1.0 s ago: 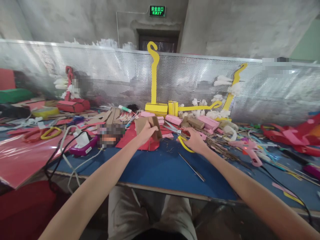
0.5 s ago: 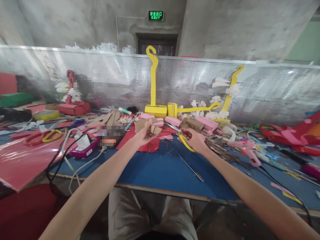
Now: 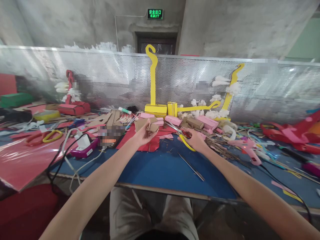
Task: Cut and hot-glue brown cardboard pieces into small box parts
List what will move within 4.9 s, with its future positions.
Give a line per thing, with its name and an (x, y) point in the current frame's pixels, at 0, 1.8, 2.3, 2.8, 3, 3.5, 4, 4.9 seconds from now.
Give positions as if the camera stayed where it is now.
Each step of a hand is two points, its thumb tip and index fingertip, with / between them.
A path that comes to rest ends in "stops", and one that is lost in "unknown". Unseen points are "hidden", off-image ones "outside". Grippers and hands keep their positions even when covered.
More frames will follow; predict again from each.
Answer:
small open brown cardboard box: (153, 128) (175, 132) (173, 137) (170, 146) stops
yellow and red handled scissors: (182, 136) (184, 146) (184, 146) (184, 146) (184, 146) (184, 146) (193, 127) (190, 134)
flat brown cardboard sheet: (141, 125) (141, 125) (147, 124) (153, 124) (156, 119) (159, 120) (156, 118) (162, 121)
left hand: (149, 121)/(154, 124) (164, 128)/(161, 123) unknown
right hand: (179, 139)/(183, 134) (177, 139)/(177, 131) (176, 143)/(175, 133) (179, 137)/(174, 137) (180, 137)/(179, 136) (181, 140)/(181, 136) (192, 125)/(187, 131) (183, 138)/(181, 139)

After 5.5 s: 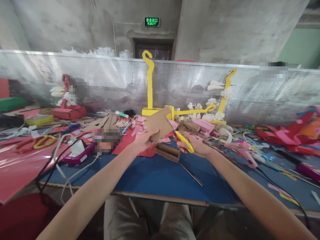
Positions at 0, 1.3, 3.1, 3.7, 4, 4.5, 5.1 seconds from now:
yellow and red handled scissors: (182, 140) (180, 139) (180, 139) (189, 139) (188, 141) (185, 143) (184, 144)
left hand: (159, 131)/(158, 129) (165, 135)/(166, 133) (162, 131)/(162, 130) (158, 128)/(154, 128) (157, 129)/(155, 128) (155, 125)/(153, 125) (153, 123)/(152, 123)
right hand: (178, 143)/(177, 142) (180, 138)/(178, 143) (178, 140)/(179, 145) (185, 140)/(183, 143) (183, 141)/(181, 147) (181, 141)/(181, 149) (180, 144)/(180, 151)

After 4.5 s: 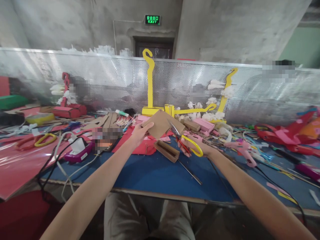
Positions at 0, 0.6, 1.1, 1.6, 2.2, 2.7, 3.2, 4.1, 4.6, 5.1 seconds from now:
small open brown cardboard box: (167, 151) (167, 151) (167, 151) (167, 151) (167, 151) (167, 151) (167, 151) (167, 151) (161, 145) (165, 146)
yellow and red handled scissors: (185, 141) (183, 142) (183, 141) (184, 139) (186, 137) (184, 136) (184, 136) (186, 145) (187, 150) (187, 150)
flat brown cardboard sheet: (160, 125) (159, 124) (160, 124) (149, 115) (166, 129) (167, 129) (167, 128) (155, 118) (152, 118) (164, 126)
left hand: (155, 124)/(153, 124) (153, 122)/(152, 121) (153, 122)/(151, 122) (147, 118)/(145, 118) (165, 136)/(167, 137) (166, 137)/(168, 138) (165, 136)/(167, 137) (150, 123)/(147, 125) (147, 120)/(144, 118) (155, 124)/(153, 120)

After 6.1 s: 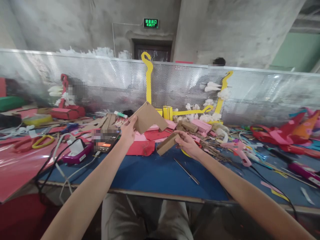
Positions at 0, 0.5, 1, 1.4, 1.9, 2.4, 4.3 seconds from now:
flat brown cardboard sheet: (149, 118) (158, 129) (159, 128) (160, 127) (162, 127) (164, 127) (168, 129)
left hand: (138, 116)/(138, 117) (155, 134)/(153, 123) (155, 129)/(154, 127) (156, 130)/(154, 128) unknown

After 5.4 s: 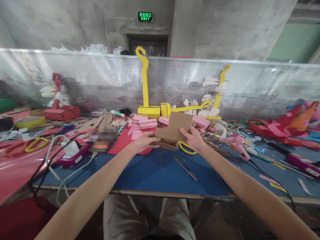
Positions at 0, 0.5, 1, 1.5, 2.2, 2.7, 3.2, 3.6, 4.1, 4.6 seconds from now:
small open brown cardboard box: (166, 145) (166, 145) (165, 147) (159, 132) (158, 129) (154, 125) (157, 128) (161, 131) (162, 134) (163, 134)
yellow and red handled scissors: (185, 146) (185, 146) (185, 146) (183, 145) (187, 144) (186, 131) (179, 135) (178, 137) (177, 137) (175, 137)
flat brown cardboard sheet: (177, 127) (177, 128) (175, 129) (159, 110) (157, 107) (150, 104) (155, 107) (159, 110) stops
left hand: (163, 139)/(161, 136) (163, 137)/(161, 135) (163, 140)/(161, 137) (155, 128)/(153, 125) (154, 127)/(153, 123) (149, 123)/(148, 121) (152, 126)/(151, 124) (155, 128)/(154, 127) (157, 130)/(157, 129) (158, 131)/(157, 129)
right hand: (181, 129)/(180, 125) (181, 129)/(179, 124) (180, 128)/(177, 125) (182, 146)/(183, 143) (186, 143)/(187, 140) (186, 132)/(192, 130) (182, 136)/(182, 135) (181, 137)/(182, 137) (179, 135)/(180, 137) (175, 139)/(178, 137)

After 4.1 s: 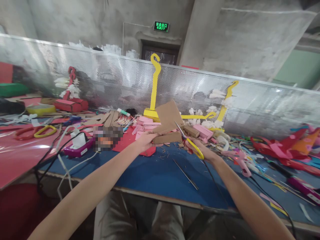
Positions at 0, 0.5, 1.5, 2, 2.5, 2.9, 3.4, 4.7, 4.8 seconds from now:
small open brown cardboard box: (167, 138) (167, 139) (167, 145) (166, 145) (166, 150) (166, 153) (163, 154) stops
flat brown cardboard sheet: (169, 117) (168, 116) (168, 118) (168, 118) (169, 120) (169, 121) (164, 128) stops
left hand: (162, 134)/(162, 133) (163, 135)/(162, 133) (164, 136)/(162, 138) (164, 136)/(163, 138) (165, 139)/(164, 142) (167, 141)/(165, 143) (162, 128)/(161, 124) stops
right hand: (184, 142)/(184, 144) (180, 145)/(181, 143) (180, 148)/(180, 145) (178, 147)/(182, 148) (181, 145)/(182, 146) (178, 144)/(182, 146) unknown

